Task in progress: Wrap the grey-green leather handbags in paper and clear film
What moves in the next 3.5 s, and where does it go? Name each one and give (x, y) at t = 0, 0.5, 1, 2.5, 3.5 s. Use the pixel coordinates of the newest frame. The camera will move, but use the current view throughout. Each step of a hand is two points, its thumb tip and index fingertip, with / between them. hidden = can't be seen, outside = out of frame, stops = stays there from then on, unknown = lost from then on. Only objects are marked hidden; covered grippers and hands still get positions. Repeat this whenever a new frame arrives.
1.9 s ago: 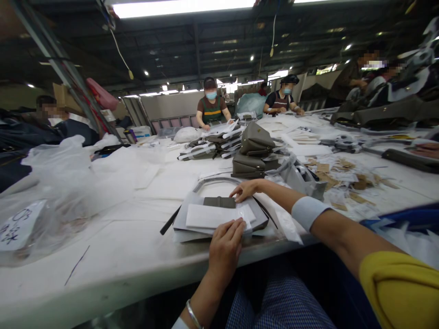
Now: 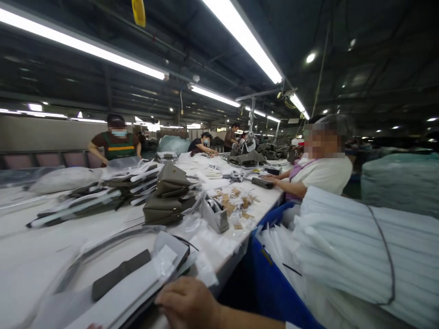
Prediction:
grey-green leather handbag: (127, 285) (112, 301) (92, 311) (99, 294) (96, 286)
folded white paper pad: (130, 292) (119, 293) (106, 294) (104, 286) (93, 290)
right hand: (157, 318)/(149, 301) outside/(154, 310) outside/(124, 316) (183, 278)/(181, 282) unknown

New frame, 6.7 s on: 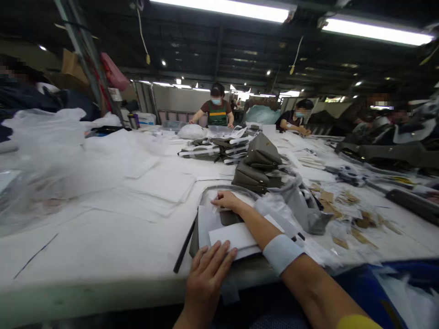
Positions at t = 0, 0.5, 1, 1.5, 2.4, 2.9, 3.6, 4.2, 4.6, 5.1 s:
folded white paper pad: (237, 237) (236, 238) (238, 240) (240, 237) (244, 239) (242, 238) (246, 237) stops
clear film strip: (209, 219) (208, 213) (212, 227) (216, 249) (222, 243) (223, 252) (228, 262) (229, 263) (229, 285) (230, 305)
left hand: (220, 262)/(236, 249) (224, 265)/(235, 250) (224, 265)/(232, 250) (216, 261)/(222, 244) (222, 265)/(227, 248) stops
right hand: (210, 203)/(214, 203) (204, 193)/(206, 194) (222, 238)/(219, 236) (234, 273)/(224, 273) (216, 225)/(213, 225) (231, 239)/(224, 237) (233, 288)/(218, 283) (233, 287)/(225, 286) (241, 319)/(232, 322) outside

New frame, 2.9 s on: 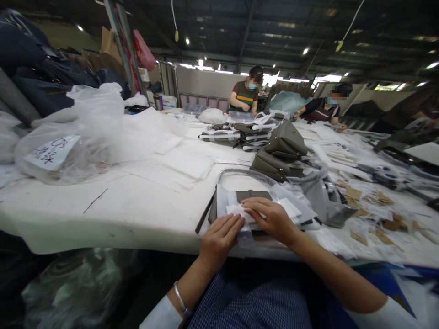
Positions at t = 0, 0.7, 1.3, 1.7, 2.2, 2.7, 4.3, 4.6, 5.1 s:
clear film strip: (240, 222) (243, 232) (244, 233) (243, 249) (242, 264) (249, 260) (235, 204) stops
right hand: (249, 213)/(242, 210) (245, 253)/(232, 246) (245, 252)/(238, 249) (251, 275)/(243, 276) (254, 292)/(244, 292) (264, 284)/(254, 284) (235, 198)/(236, 200) (234, 197)/(237, 199) (335, 184)/(335, 192)

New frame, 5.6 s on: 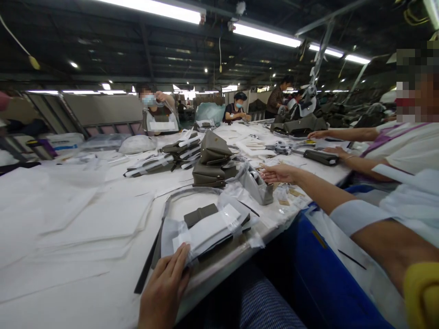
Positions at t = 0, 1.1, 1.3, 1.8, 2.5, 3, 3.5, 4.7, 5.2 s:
grey-green leather handbag: (204, 228) (201, 232) (200, 233) (199, 233) (199, 229) (196, 233) (199, 233) hidden (189, 234)
folded white paper pad: (208, 230) (205, 234) (205, 235) (202, 234) (204, 230) (202, 235) (202, 235) hidden (198, 246)
clear film strip: (181, 241) (180, 243) (178, 243) (179, 245) (183, 240) (182, 243) (180, 243) hidden (166, 256)
piece of clear tape: (261, 174) (204, 244) (185, 246) (185, 243) (184, 228) hidden hidden hidden hidden
left hand: (183, 266)/(189, 244) (182, 269)/(186, 246) (183, 266)/(186, 246) (182, 264)/(183, 246) (184, 266)/(187, 246) (183, 268)/(187, 250) (183, 270)/(189, 253) unknown
right hand: (261, 168)/(261, 172) (208, 246)/(209, 246) (190, 247)/(190, 246) (189, 241)/(185, 243) (180, 224)/(181, 216) (181, 244)/(171, 218) (178, 218)/(176, 214) (255, 195)/(251, 190) (297, 200)/(306, 200)

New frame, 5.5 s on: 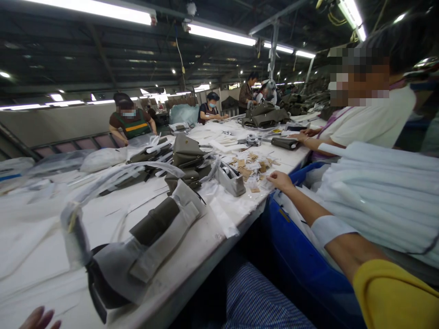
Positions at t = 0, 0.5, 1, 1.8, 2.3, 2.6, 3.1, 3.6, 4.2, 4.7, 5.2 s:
brown hang tag with string and white slip: (266, 182) (247, 179) (224, 208) (224, 228) (203, 241) (208, 240) (218, 250) (229, 250) (203, 259) (192, 270) (149, 232)
right hand: (266, 177)/(269, 179) (244, 167)/(243, 170) (223, 198)/(222, 200) (224, 218)/(218, 217) (222, 234)/(215, 217) (212, 246)/(205, 236) (226, 232)/(217, 218) (221, 241)/(209, 233) (199, 281)/(193, 228) (190, 271)/(181, 254) (144, 233)/(143, 227)

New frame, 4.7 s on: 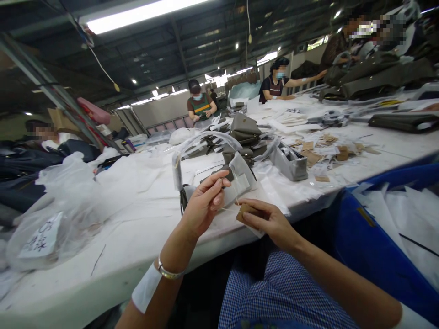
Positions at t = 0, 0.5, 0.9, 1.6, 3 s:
brown hang tag with string and white slip: (244, 215) (214, 182) (188, 170) (200, 191) (178, 186)
left hand: (224, 183)/(227, 172) (169, 178)/(174, 174) (180, 175)/(186, 162) (162, 188)/(158, 174) (169, 214)/(169, 210)
right hand: (242, 215)/(235, 204) (212, 180)/(210, 178) (183, 173)/(180, 173) (189, 190)/(184, 191) (182, 185)/(169, 181)

